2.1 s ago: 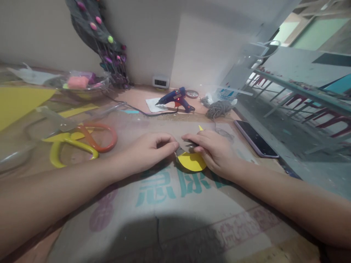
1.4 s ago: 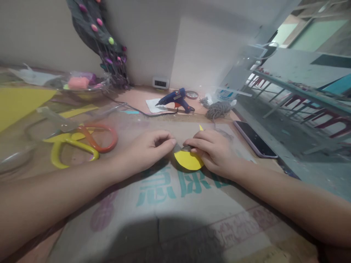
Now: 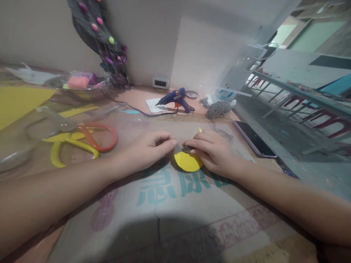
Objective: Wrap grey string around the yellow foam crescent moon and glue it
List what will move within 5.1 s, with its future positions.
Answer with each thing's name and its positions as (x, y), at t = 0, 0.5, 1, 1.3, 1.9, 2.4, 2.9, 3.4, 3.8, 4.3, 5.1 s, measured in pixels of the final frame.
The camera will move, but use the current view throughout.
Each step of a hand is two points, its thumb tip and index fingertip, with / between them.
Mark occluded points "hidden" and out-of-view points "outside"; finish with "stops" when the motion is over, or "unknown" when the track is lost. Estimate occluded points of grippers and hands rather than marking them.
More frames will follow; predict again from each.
yellow foam crescent moon: (189, 162) (192, 165) (190, 164) (190, 166) (193, 168) (192, 166) (191, 166) (191, 166) (191, 167) (192, 169) (193, 166)
right hand: (192, 149)/(184, 146) (192, 149)/(185, 147) (192, 151)/(183, 145) (191, 154)/(183, 148) (190, 155)/(183, 151) (193, 152)/(184, 146) (192, 156)/(183, 149) (192, 155)/(183, 149) (189, 156)/(182, 148) (188, 157)/(181, 150) (193, 154)/(185, 147)

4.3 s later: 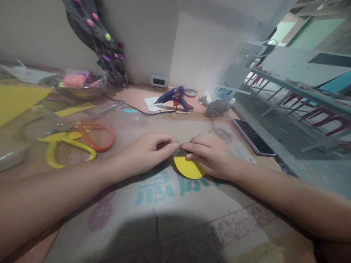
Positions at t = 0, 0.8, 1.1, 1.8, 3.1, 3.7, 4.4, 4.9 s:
yellow foam crescent moon: (190, 168) (191, 165) (187, 164) (190, 160) (190, 164) stops
small metal snips: (184, 153) (187, 150) (195, 157) (198, 155) (187, 151) (185, 152) stops
right hand: (186, 155)/(180, 149) (191, 152)/(183, 145) (189, 154)/(191, 155) (191, 150)/(193, 152) (189, 152)/(185, 149) stops

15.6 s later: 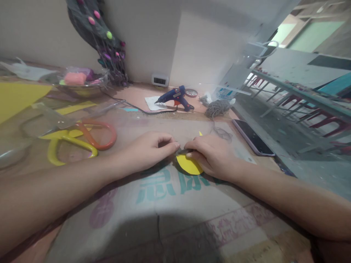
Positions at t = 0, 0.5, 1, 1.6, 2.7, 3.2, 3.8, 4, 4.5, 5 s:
yellow foam crescent moon: (190, 165) (187, 155) (188, 153) (199, 142) (199, 139) (200, 127) (199, 129) (199, 131) (201, 133) (201, 138)
small metal snips: (186, 152) (201, 153) (201, 152) (211, 122) (196, 124) (213, 124) (209, 120) (211, 121) (209, 105) (183, 114)
left hand: (180, 145)/(172, 157) (178, 137)/(171, 150) (183, 141)/(172, 152) (175, 130)/(167, 140) (174, 130)/(171, 141) (170, 121)/(166, 132) (170, 123)/(165, 133) (170, 124)/(166, 134) (171, 125)/(167, 136) (172, 128)/(169, 138)
right hand: (189, 152)/(186, 149) (186, 148)/(188, 149) (188, 146)/(189, 149) (205, 124)/(201, 114) (207, 122)/(200, 115) (205, 125)/(201, 119) (211, 122)/(208, 123) (209, 122)/(205, 123) (212, 113)/(210, 115) (211, 117)/(206, 115)

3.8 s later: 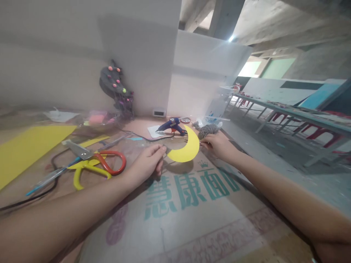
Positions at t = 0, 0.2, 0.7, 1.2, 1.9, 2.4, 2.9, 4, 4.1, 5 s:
yellow foam crescent moon: (190, 151) (191, 153) (193, 154) (193, 159) (193, 163) (186, 154) (179, 153) (182, 151) stops
small metal snips: (200, 142) (200, 143) (197, 132) (178, 140) stops
blue hot glue gun: (171, 124) (171, 124) (171, 124) (171, 124) (171, 124) (197, 116) (201, 147) (195, 158) stops
left hand: (168, 148)/(165, 156) (169, 149)/(166, 157) (169, 150)/(166, 159) (170, 151)/(169, 160) (174, 154)/(168, 164) (168, 149)/(166, 158) (164, 145)/(163, 153) (167, 149)/(165, 158) stops
right hand: (202, 143)/(200, 145) (200, 144)/(198, 145) (202, 137)/(201, 138) (201, 140)/(197, 138) (173, 134)/(175, 128) (193, 129)/(189, 128) (193, 155)/(190, 157) (188, 166)/(190, 164) stops

